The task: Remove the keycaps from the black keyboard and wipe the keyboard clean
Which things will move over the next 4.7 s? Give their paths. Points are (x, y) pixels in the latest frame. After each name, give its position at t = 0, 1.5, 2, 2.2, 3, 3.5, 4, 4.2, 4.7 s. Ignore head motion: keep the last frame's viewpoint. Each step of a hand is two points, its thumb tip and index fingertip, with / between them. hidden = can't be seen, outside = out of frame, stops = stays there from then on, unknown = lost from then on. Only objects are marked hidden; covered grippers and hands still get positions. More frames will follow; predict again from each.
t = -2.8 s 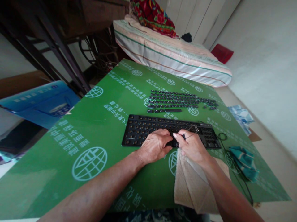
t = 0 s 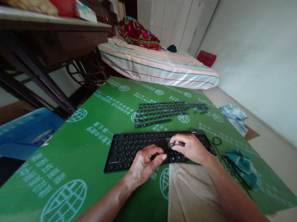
wire keycap puller with black handle: (179, 144) (176, 116) (176, 116) (176, 116) (191, 121) (181, 144) (178, 146) stops
small black keycap: (170, 145) (173, 119) stops
left hand: (166, 155)/(165, 158) (164, 158)/(164, 160) (164, 159)/(164, 160) (164, 159)/(164, 160) (165, 158)/(166, 160) (165, 160)/(167, 161) (164, 160)/(167, 160) (164, 161)/(166, 161) (172, 162)/(174, 157)
right hand: (173, 146)/(171, 147) (173, 122)/(172, 119) (174, 122)/(172, 119) (174, 122)/(172, 119) (189, 112)/(185, 121) (177, 136)/(176, 145) (170, 138)/(174, 148) (169, 138)/(172, 148) (169, 141)/(171, 149)

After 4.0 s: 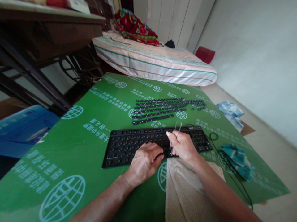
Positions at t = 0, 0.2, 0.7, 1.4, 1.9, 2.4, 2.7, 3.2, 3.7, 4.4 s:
wire keycap puller with black handle: (175, 142) (175, 143) (174, 141) (177, 143) (183, 140) (179, 149) (178, 150) (175, 150) (176, 141) (177, 112)
small black keycap: (169, 154) (169, 154) hidden hidden (173, 148) (169, 149) (169, 151) (166, 149) (168, 141) (174, 115)
left hand: (162, 155)/(164, 155) (161, 156)/(164, 156) (169, 158)/(171, 152) (171, 156)/(170, 154) (170, 153)/(170, 155) (168, 148)/(170, 155) (167, 148)/(168, 156) (167, 149)/(168, 154) (166, 145)/(168, 147) (166, 150)/(168, 151)
right hand: (167, 133)/(171, 144) (166, 134)/(169, 144) (166, 137)/(168, 145) (171, 134)/(172, 146) (186, 129)/(180, 142) (171, 152)/(166, 148) (170, 156)/(167, 154) (167, 152)/(166, 154) (170, 143)/(168, 143) (174, 116)/(173, 115)

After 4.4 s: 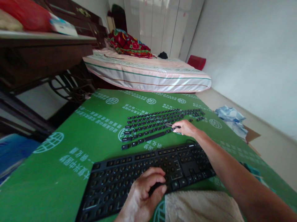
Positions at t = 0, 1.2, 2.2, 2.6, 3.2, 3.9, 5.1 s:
wire keycap puller with black handle: (175, 126) (175, 126) (175, 126) (177, 125) (195, 160) (187, 168) (192, 172)
left hand: (165, 187)/(167, 187) (166, 187)/(168, 191) (166, 187)/(168, 191) (166, 187)/(168, 192) (167, 187)/(171, 191) (167, 188)/(171, 190) (178, 189)/(178, 190)
right hand: (173, 132)/(172, 129) (173, 132)/(172, 129) (173, 132)/(172, 130) (174, 131)/(174, 128) (192, 148)/(187, 155) (178, 162)/(181, 176) (182, 164)/(182, 177)

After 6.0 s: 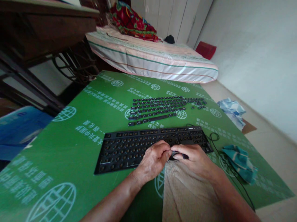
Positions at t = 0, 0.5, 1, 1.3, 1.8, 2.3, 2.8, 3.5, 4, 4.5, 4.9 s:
wire keycap puller with black handle: (182, 155) (184, 149) (190, 126) (192, 113) (182, 109) (181, 110) (180, 110) (181, 110) (181, 110) (198, 112) (191, 140)
small black keycap: (173, 154) (174, 150) (183, 128) (187, 115) (177, 113) (176, 113) (176, 114) (176, 113) (176, 113) (179, 112) (179, 112)
right hand: (176, 156)/(170, 154) (175, 153)/(173, 152) (183, 131)/(182, 128) (187, 117)/(186, 114) (178, 115)/(178, 112) (176, 115)/(176, 113) (177, 115)/(176, 113) (177, 115)/(176, 113) (177, 116)/(176, 113) (197, 102)/(191, 112) (189, 132)/(184, 140)

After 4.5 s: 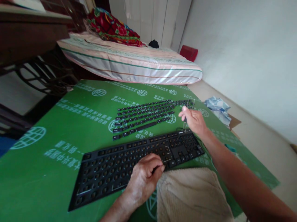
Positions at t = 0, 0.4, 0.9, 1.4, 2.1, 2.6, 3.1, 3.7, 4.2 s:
wire keycap puller with black handle: (186, 117) (182, 148) (179, 150) (178, 151) (178, 154) (192, 150) (181, 161) (183, 128) (175, 114)
small black keycap: (172, 163) (172, 163) hidden hidden hidden (177, 159) (173, 158) (176, 131) (173, 117)
left hand: (162, 165)/(164, 175) (162, 166)/(166, 171) (167, 168)/(169, 170) (172, 166)/(172, 160) (172, 165)/(174, 162) (173, 162)/(173, 164) (169, 158)/(171, 165) (170, 158)/(171, 161) (168, 160)/(170, 165)
right hand: (183, 108)/(180, 118) (179, 140)/(176, 148) (173, 144)/(175, 154) (169, 154)/(172, 158) (169, 150)/(173, 161) (183, 143)/(181, 154) (176, 162)/(169, 158) (177, 133)/(176, 132) (173, 119)/(172, 117)

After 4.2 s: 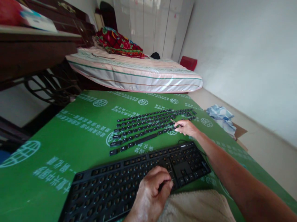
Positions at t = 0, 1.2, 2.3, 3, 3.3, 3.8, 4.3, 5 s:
wire keycap puller with black handle: (178, 125) (178, 124) (177, 124) (199, 127) (209, 159) (208, 180) (203, 177) (198, 176)
left hand: (170, 181)/(173, 188) (165, 175)/(170, 173) (167, 176)/(172, 177) (166, 175)/(169, 173) (157, 168)/(161, 163) (160, 167)/(160, 159) (164, 171)/(165, 164) (166, 173)/(169, 169)
right hand: (175, 130)/(174, 127) (175, 130)/(174, 127) (175, 130)/(173, 126) (197, 119)/(191, 129) (209, 148)/(201, 155) (203, 181)/(199, 176) (194, 176)/(192, 175) (190, 175)/(189, 175)

